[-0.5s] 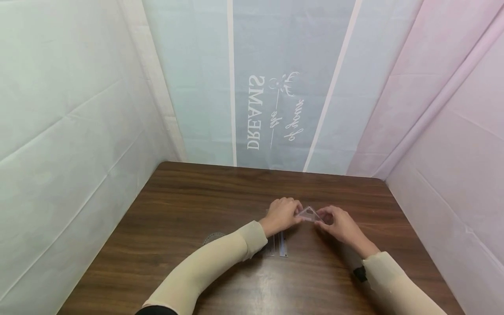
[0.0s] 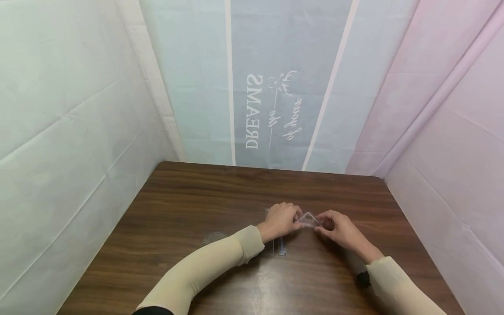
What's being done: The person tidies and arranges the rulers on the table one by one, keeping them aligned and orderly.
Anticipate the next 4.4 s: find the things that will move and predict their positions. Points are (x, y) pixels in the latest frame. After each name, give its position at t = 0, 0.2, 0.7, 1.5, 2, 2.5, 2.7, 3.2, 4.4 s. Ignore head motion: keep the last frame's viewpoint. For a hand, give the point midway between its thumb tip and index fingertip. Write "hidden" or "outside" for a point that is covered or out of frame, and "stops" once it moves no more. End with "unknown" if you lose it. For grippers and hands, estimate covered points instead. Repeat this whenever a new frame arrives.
clear plastic triangle ruler: (308, 220) (307, 224) (307, 230) (307, 238) (307, 243) (308, 246) stops
left hand: (307, 223) (307, 227) (306, 234) (306, 243) (305, 249) stops
right hand: (322, 227) (322, 230) (320, 236) (321, 245) (322, 250) (321, 253) stops

